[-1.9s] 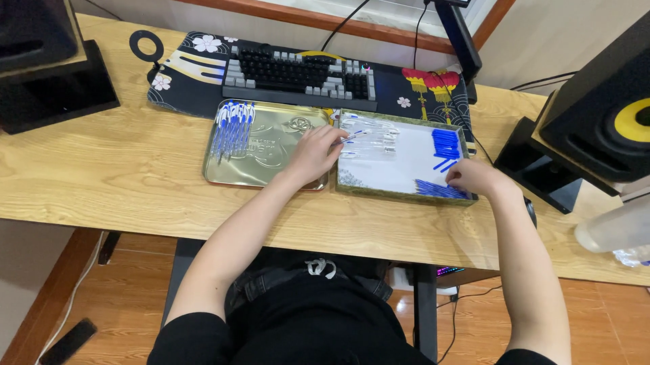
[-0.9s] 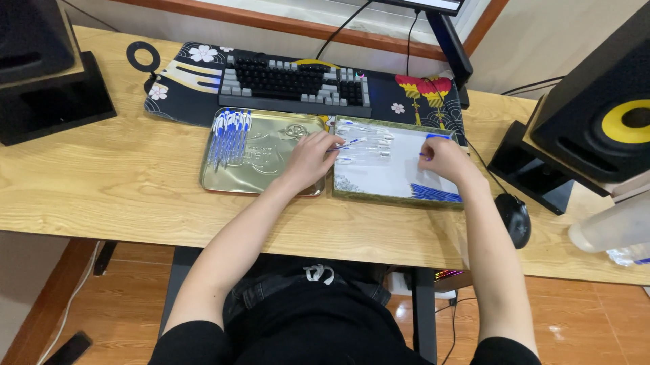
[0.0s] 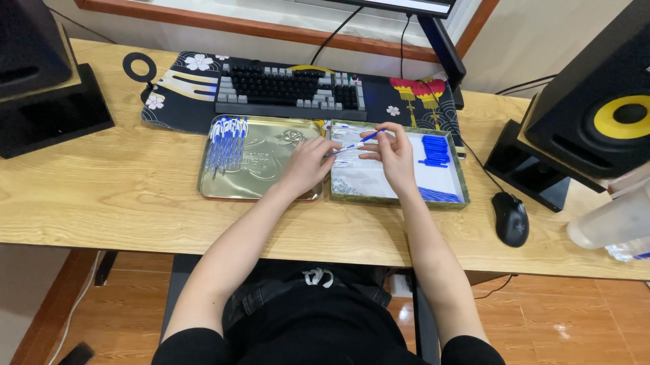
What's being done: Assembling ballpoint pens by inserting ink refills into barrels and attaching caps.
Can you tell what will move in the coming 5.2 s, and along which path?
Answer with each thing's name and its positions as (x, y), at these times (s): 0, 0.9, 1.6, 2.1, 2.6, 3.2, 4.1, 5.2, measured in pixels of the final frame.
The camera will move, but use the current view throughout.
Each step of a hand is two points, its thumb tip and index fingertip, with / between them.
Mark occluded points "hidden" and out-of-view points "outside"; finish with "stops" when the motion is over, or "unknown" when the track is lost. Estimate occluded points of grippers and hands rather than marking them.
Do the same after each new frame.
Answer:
short blue pen cap piece: (372, 135) (373, 136) (368, 138) (358, 145) (355, 144) (360, 145) hidden hidden
right hand: (381, 133)/(377, 127) (382, 133)/(376, 127) (377, 136)/(373, 129) (363, 144)/(360, 137) (363, 144)/(357, 140) (366, 141)/(347, 141) stops

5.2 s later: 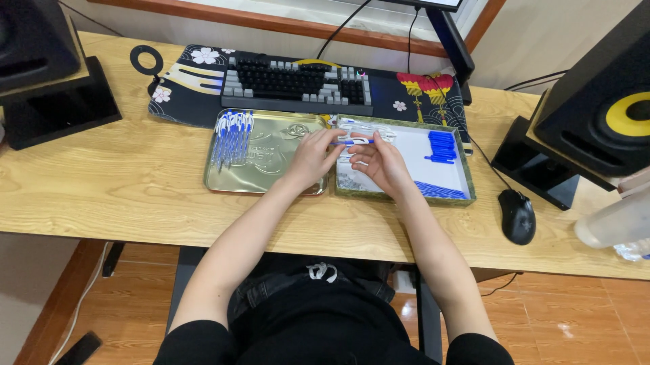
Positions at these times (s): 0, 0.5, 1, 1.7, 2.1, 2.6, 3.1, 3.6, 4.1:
clear pen barrel with white clip and blue refill: (341, 142) (341, 143) (343, 143) (283, 117) hidden hidden hidden hidden hidden
left hand: (343, 147)/(346, 135) (345, 148)/(347, 135) (345, 147)/(348, 138) (283, 123)/(279, 121) (238, 133)/(233, 128) (278, 116)/(278, 115) (332, 151)/(331, 151) (335, 156)/(335, 157) (337, 156)/(336, 157)
right hand: (376, 133)/(352, 135) (376, 134)/(353, 138) (375, 134)/(353, 137) (392, 126)/(369, 128) (389, 128)/(367, 134) (398, 124)/(377, 132) (370, 161)/(369, 158) (367, 164)/(368, 161) (369, 166)/(371, 164)

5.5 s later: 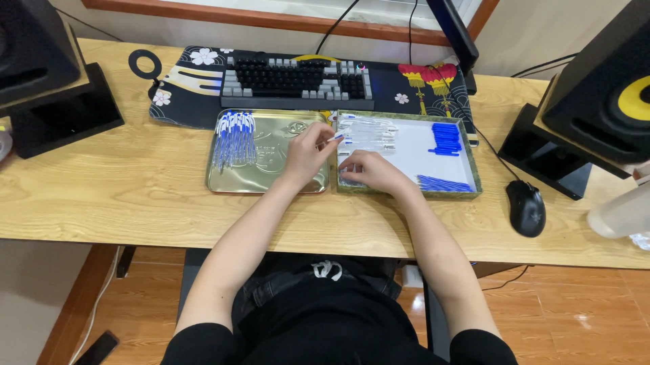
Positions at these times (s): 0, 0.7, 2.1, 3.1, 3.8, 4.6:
right hand: (341, 175)/(340, 168) (353, 170)/(352, 167) (368, 133)/(363, 128) (365, 135)/(361, 132) (361, 140)/(358, 134) (361, 141)/(356, 133)

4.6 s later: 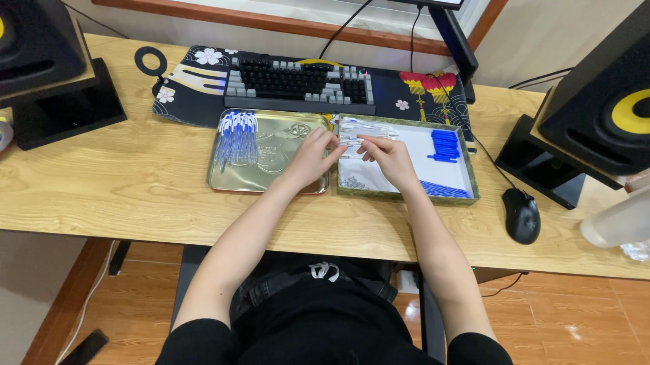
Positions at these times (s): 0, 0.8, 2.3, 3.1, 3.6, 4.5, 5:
thin blue ink refill: hidden hidden hidden (430, 167) (410, 140) (404, 120) (396, 124)
right hand: (364, 144)/(360, 136) (372, 140)/(365, 142) (423, 186)/(428, 188) (411, 154)/(409, 150) (405, 126)/(392, 125) (389, 129)/(383, 124) (380, 131)/(372, 128)

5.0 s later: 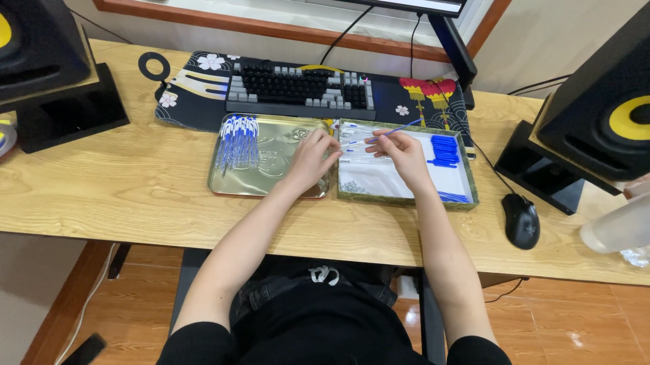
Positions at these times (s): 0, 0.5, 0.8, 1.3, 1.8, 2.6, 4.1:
thin blue ink refill: (396, 130) (395, 130) (390, 134) (393, 136) (387, 133) (381, 133) (358, 144)
right hand: (380, 137)/(373, 134) (377, 138)/(371, 138) (379, 135)/(369, 142) (378, 139)/(378, 135) (385, 133)/(376, 132) (395, 127)/(395, 122) (374, 139)/(373, 138)

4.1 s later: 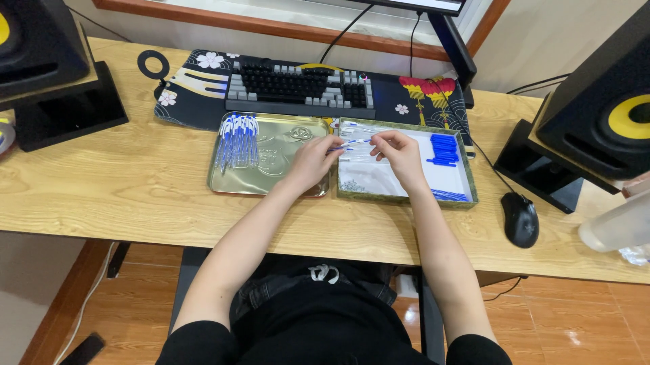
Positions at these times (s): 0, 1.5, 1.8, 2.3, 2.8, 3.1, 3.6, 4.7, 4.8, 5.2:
short blue pen cap piece: hidden hidden hidden (445, 185) (447, 189) (447, 190) (445, 191) (427, 148) (425, 144) (400, 127)
right hand: (374, 138)/(373, 137) (432, 163)/(432, 162) (433, 165)/(434, 162) (434, 165)/(434, 163) (434, 189)/(439, 182) (437, 191)/(439, 186) (440, 196)/(441, 191) (422, 157)/(425, 149) (419, 150)/(418, 140) (401, 118)/(401, 109)

